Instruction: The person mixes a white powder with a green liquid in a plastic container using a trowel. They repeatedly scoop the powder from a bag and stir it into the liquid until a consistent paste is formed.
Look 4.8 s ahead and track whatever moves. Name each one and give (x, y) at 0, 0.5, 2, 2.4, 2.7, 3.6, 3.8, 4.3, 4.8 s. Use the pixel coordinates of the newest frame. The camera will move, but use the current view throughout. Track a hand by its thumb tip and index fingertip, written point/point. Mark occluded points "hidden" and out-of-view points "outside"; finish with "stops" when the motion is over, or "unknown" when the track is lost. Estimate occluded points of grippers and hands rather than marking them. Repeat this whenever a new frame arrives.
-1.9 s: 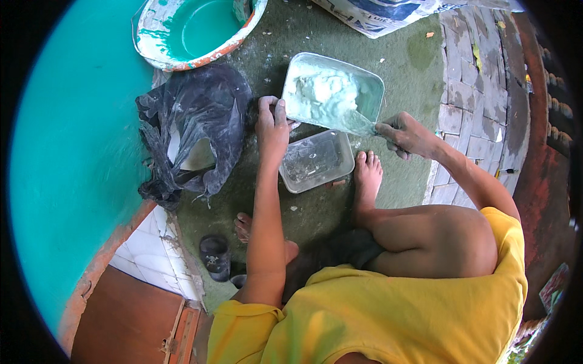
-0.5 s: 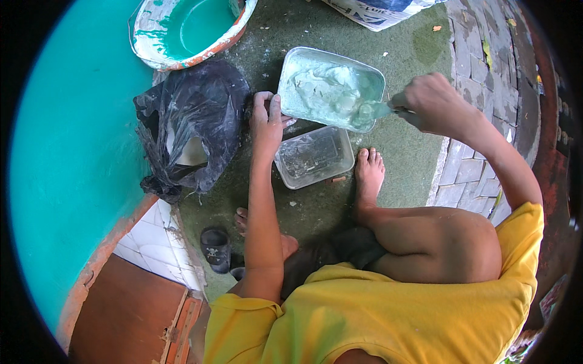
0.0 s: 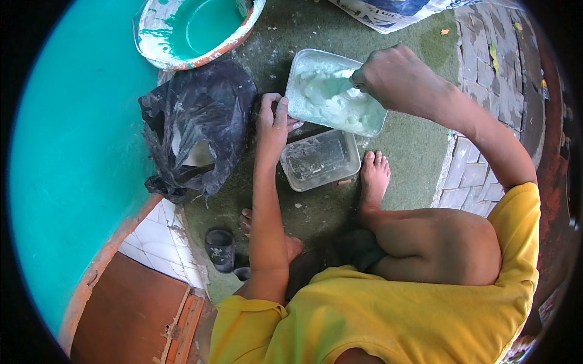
small paste-covered trowel: (344, 85) (348, 90) (352, 97) (377, 105) (348, 97) (358, 80) (361, 70) (387, 106) (382, 109)
orange and white bucket of green paint: (200, 27) (200, 27) (200, 27) (200, 27) (200, 27) (197, 22) (203, 15) (199, 25) (199, 25)
paint-stained brush: (244, 7) (244, 7) (244, 7) (244, 7) (244, 7) outside outside (244, 4) (244, 4)
left hand: (285, 98)/(287, 99) (284, 98)/(285, 99) (284, 97)/(285, 97) (284, 99)/(284, 99) (284, 98)/(284, 97) (198, 57)/(209, 58) (215, 47)/(222, 52) (273, 79)/(288, 81) (286, 89)/(287, 88)
right hand: (379, 86)/(376, 84) (374, 100)/(371, 97) (369, 104)/(363, 98) (412, 115)/(396, 106) (379, 103)/(373, 99) (384, 91)/(375, 79) (378, 76)/(366, 63) (396, 116)/(397, 112) (412, 129)/(406, 117)

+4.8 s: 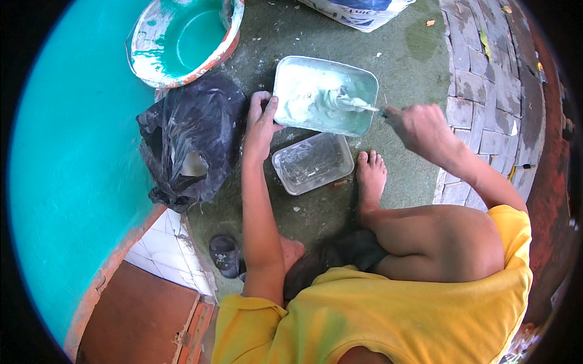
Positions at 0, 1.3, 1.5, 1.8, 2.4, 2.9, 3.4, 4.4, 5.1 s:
small paste-covered trowel: (368, 107) (366, 127) (360, 125) (341, 119) (354, 104) (342, 111) (360, 103) (360, 120) (346, 107)
left hand: (274, 97)/(276, 95) (282, 99)/(287, 100) stops
right hand: (400, 125)/(393, 113) (372, 130)/(381, 146) (365, 124)/(368, 141) (352, 120)/(354, 125) (356, 107)/(362, 105) (354, 117)/(358, 116) (375, 111)/(379, 108) (381, 129)/(368, 118) (365, 95)/(364, 92)

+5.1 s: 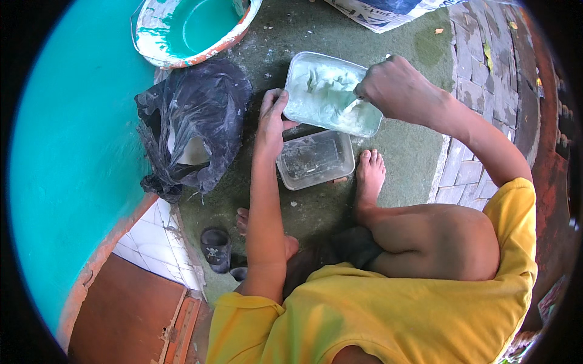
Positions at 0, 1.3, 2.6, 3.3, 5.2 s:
small paste-covered trowel: (354, 104) (340, 89) (357, 92) (388, 96) (388, 96)
orange and white bucket of green paint: (197, 26) (197, 26) (197, 26) (196, 12) (257, 45)
paint-stained brush: (240, 7) (240, 7) (240, 7) outside (293, 28)
left hand: (284, 92)/(290, 92) (283, 91)/(289, 92) (282, 91)/(288, 92) (185, 48)/(190, 44) (263, 121)/(236, 107)
right hand: (376, 93)/(375, 90) (371, 95)/(360, 91) (388, 101)/(377, 95) outside (325, 43)/(331, 26)

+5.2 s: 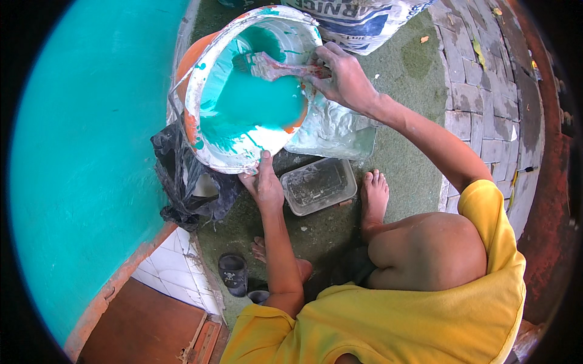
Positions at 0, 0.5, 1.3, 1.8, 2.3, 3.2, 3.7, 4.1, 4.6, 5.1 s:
small paste-covered trowel: (367, 122) (367, 122) (367, 122) (363, 134) (339, 130) (362, 113) (366, 117) (339, 112) (343, 141) (354, 135)
orange and white bucket of green paint: (251, 89) (242, 85) (187, 55) (194, 65) stops
paint-stained brush: (281, 69) (278, 67) (229, 29) (230, 46) stops
left hand: (266, 155)/(241, 144) (258, 151)/(230, 139) (191, 92)/(185, 90) (218, 94)/(218, 91) (280, 127)/(280, 125) (282, 127)/(284, 121) stops
right hand: (312, 77)/(315, 61) (305, 76)/(311, 57) (390, 128)/(391, 105) (380, 137)/(377, 128) (364, 137)/(353, 127) (388, 122)/(375, 108) (387, 120)/(389, 114) (362, 121)/(358, 116) (379, 148)/(358, 131) (379, 140)/(374, 140)

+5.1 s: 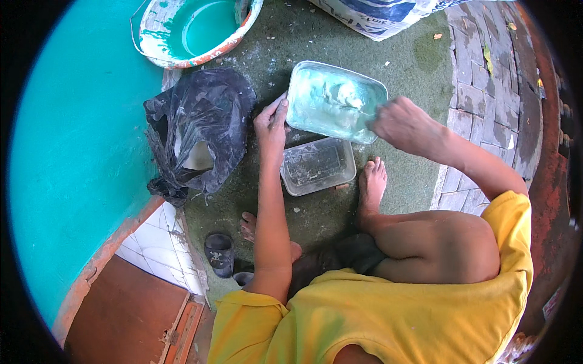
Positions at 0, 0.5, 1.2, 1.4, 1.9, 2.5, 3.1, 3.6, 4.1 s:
small paste-covered trowel: (366, 115) (332, 116) (332, 87) (352, 96) (368, 117) (361, 84) (382, 109) (382, 127) (362, 130)
left hand: (284, 102)/(286, 97) (284, 104)/(286, 98) (284, 102)/(286, 97) (283, 103)/(285, 96) (284, 102)/(285, 95) (284, 102)/(288, 96) (286, 101)/(288, 95) (287, 102)/(290, 95) (283, 157)/(274, 147)
right hand: (385, 125)/(380, 125) (355, 108)/(352, 106) (363, 97)/(345, 85) (379, 105)/(356, 90) (399, 127)/(383, 116) (388, 94)/(370, 81) (404, 122)/(400, 117) (394, 131)/(391, 130) (372, 131)/(371, 139)

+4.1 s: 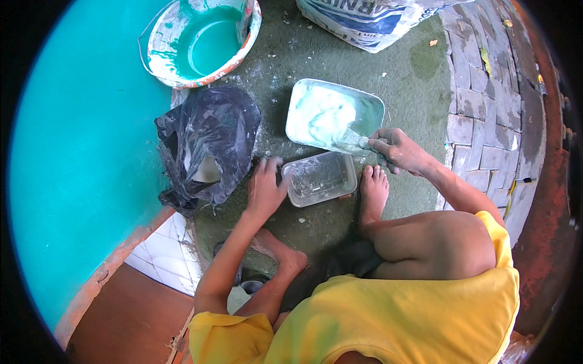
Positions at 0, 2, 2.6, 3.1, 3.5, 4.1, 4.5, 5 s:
small paste-covered trowel: (362, 142) (349, 127) (330, 108) (359, 130) (344, 110) (378, 115) (379, 145) (368, 147)
right hand: (371, 142)/(371, 150) (376, 139)/(366, 130) (364, 120)/(351, 113) (388, 140)/(369, 127) (379, 115)/(356, 106) (404, 127)/(400, 122) (393, 149)/(396, 150) (374, 150)/(377, 154)

